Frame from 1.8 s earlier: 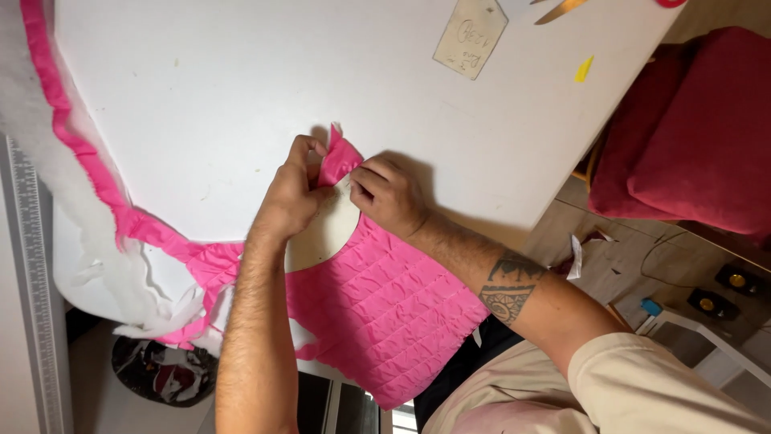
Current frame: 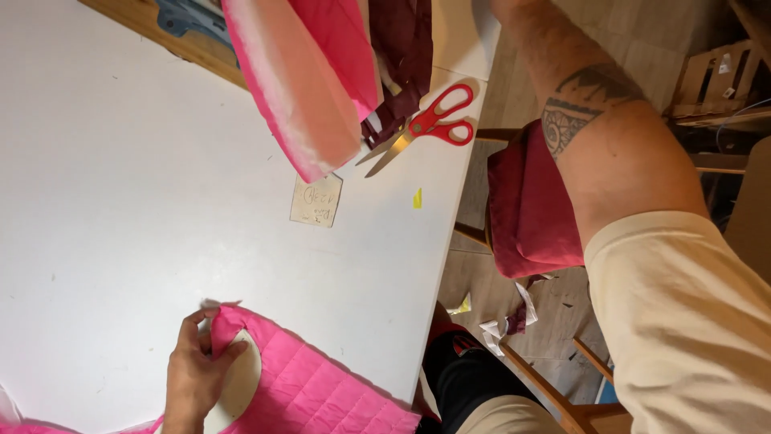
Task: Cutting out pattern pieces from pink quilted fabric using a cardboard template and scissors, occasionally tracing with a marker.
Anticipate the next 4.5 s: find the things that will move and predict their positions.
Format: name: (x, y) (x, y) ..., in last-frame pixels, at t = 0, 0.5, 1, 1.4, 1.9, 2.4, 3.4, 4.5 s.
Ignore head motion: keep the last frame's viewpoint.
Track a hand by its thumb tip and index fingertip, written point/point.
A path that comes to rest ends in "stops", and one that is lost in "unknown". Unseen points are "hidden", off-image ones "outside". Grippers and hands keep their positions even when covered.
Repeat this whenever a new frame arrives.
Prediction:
pink quilted fabric: (307, 386) (304, 389) (310, 407) (310, 428) (316, 416) (317, 420) (315, 418) (310, 426)
left hand: (242, 341)/(216, 314) (247, 340)/(222, 311) (242, 343)/(212, 308) (247, 343)/(217, 310) (216, 390)/(200, 378) (221, 396)/(202, 378) (222, 406)/(214, 387) (215, 411)/(215, 378)

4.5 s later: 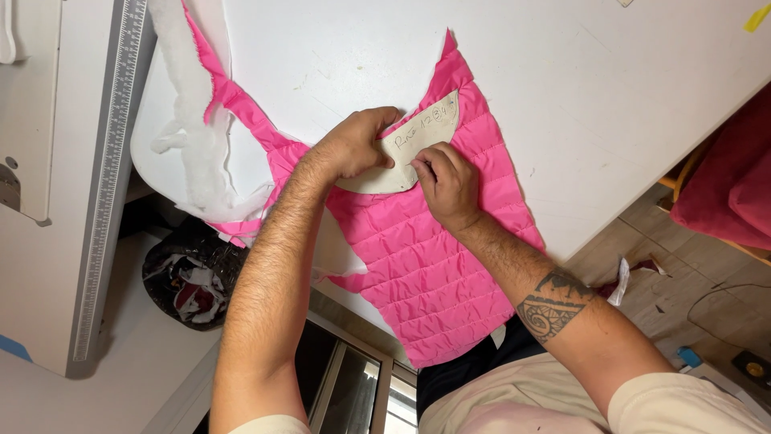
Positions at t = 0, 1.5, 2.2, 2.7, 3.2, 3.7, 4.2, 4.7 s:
pink quilted fabric: (424, 251) (425, 231) stops
red-handled scissors: hidden outside outside (620, 40) (535, 43) (525, 47) (531, 38) (502, 53)
left hand: (394, 163)/(404, 132) (384, 166)/(383, 117) (492, 179)/(434, 155) (483, 173)/(439, 152) (469, 170)/(418, 162) (465, 170)/(424, 153) stops
right hand: (414, 157)/(418, 159) outside outside (652, 81)/(634, 47) (576, 66)/(558, 48) (556, 63)/(540, 48) (559, 50)/(549, 38) (527, 70)/(517, 59)

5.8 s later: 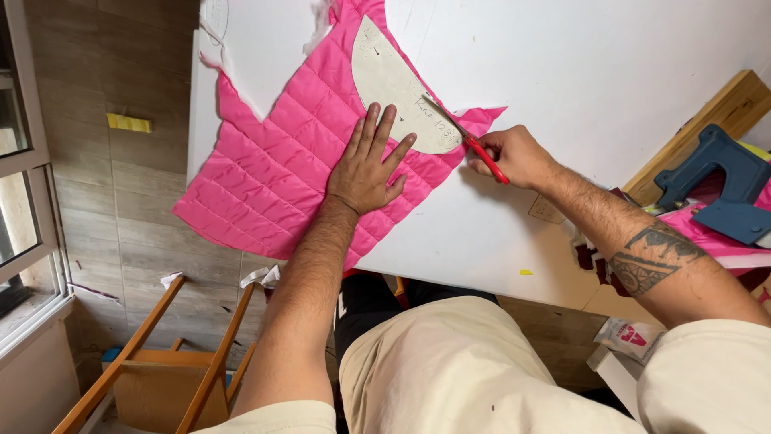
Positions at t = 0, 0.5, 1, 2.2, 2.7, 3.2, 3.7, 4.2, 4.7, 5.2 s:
red-handled scissors: (469, 139) (470, 139) (461, 125) (456, 120) (451, 111) (441, 103) (438, 98) (430, 84) (441, 84) (411, 70)
right hand: (476, 165)/(478, 157) (480, 162)/(480, 156) (470, 152)/(471, 144) (464, 146)/(465, 140) (458, 142)/(461, 138) (443, 130)/(458, 130) (450, 128)/(453, 124) (439, 116)/(443, 114) (453, 117)/(457, 114) (417, 104)/(422, 100)

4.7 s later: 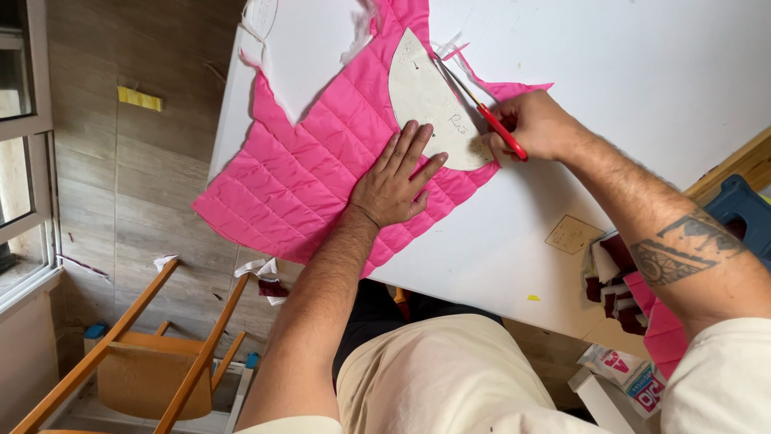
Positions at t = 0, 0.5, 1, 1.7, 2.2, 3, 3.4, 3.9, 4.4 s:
pink quilted fabric: (331, 160) (331, 160) (331, 160) (331, 160) (331, 160) (336, 166) (338, 179) (326, 182) (323, 187)
red-handled scissors: (482, 108) (453, 91) (454, 90) (440, 74) (530, 154) (566, 198) (568, 175) (550, 173) (531, 167)
left hand: (430, 187)/(448, 152) (428, 187)/(447, 152) (427, 186)/(447, 152) (427, 186)/(447, 152) (428, 189)/(446, 153) (455, 203)/(453, 207) (457, 202)/(464, 204) stops
right hand: (489, 143)/(493, 139) (455, 125)/(460, 121) (453, 122)/(472, 124) (444, 108)/(457, 108) (529, 189)/(530, 187) (582, 227)/(588, 211) (593, 198)/(588, 182) (577, 196)/(576, 184) (558, 186)/(553, 172)

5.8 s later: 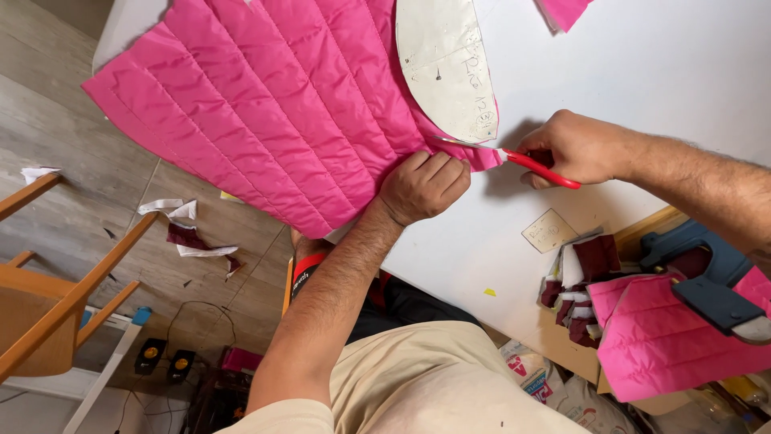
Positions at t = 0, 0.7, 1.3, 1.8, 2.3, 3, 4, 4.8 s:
pink quilted fabric: (289, 96) (296, 96) (317, 75) (292, 107) (360, 69) (591, 74) outside outside
red-handled scissors: (511, 157) (516, 166) (511, 179) (481, 207) (487, 262) (498, 335) (438, 253) (447, 247)
left hand: (458, 163)/(460, 169) (470, 163)/(467, 158) (304, 153)/(237, 127) (210, 162)/(217, 159) (339, 62)/(308, 48) (667, 123)/(709, 17) (424, 173)/(481, 166) (428, 178)/(412, 182)
right hand: (528, 185)/(528, 172) (517, 185)/(516, 175) (514, 199)/(509, 192) (483, 226)/(479, 212) (475, 279)/(468, 267) (487, 338)/(487, 339) (421, 273)/(418, 264) (431, 270)/(425, 260)

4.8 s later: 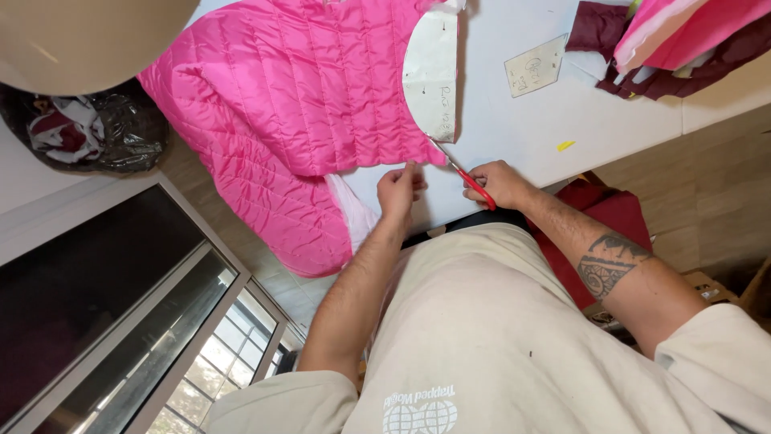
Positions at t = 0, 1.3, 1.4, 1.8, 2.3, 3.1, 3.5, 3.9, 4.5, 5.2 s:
pink quilted fabric: (307, 102) (311, 123) (312, 124) (312, 122) (304, 113) (304, 113) (304, 113) (304, 113) (306, 106) (310, 104)
red-handled scissors: (465, 176) (460, 174) (459, 176) (456, 178) (452, 175) (440, 181) (426, 179) (420, 181) hidden hidden
left hand: (411, 162)/(411, 170) (425, 160)/(415, 163) (425, 161)/(415, 163) (414, 169)/(405, 168) (398, 146)/(405, 122) (400, 149)/(406, 123) (400, 153)/(408, 127) (398, 153)/(411, 128) (405, 155)/(412, 129) (411, 149)/(413, 126)
right hand: (467, 198)/(465, 194) (449, 180)/(460, 182) (447, 183)/(459, 185) (445, 183)/(454, 186) (441, 183)/(447, 186) (427, 176)/(434, 182) (415, 167)/(418, 171) (418, 163)/(422, 166) (480, 194)/(484, 197) (472, 200)/(478, 204)

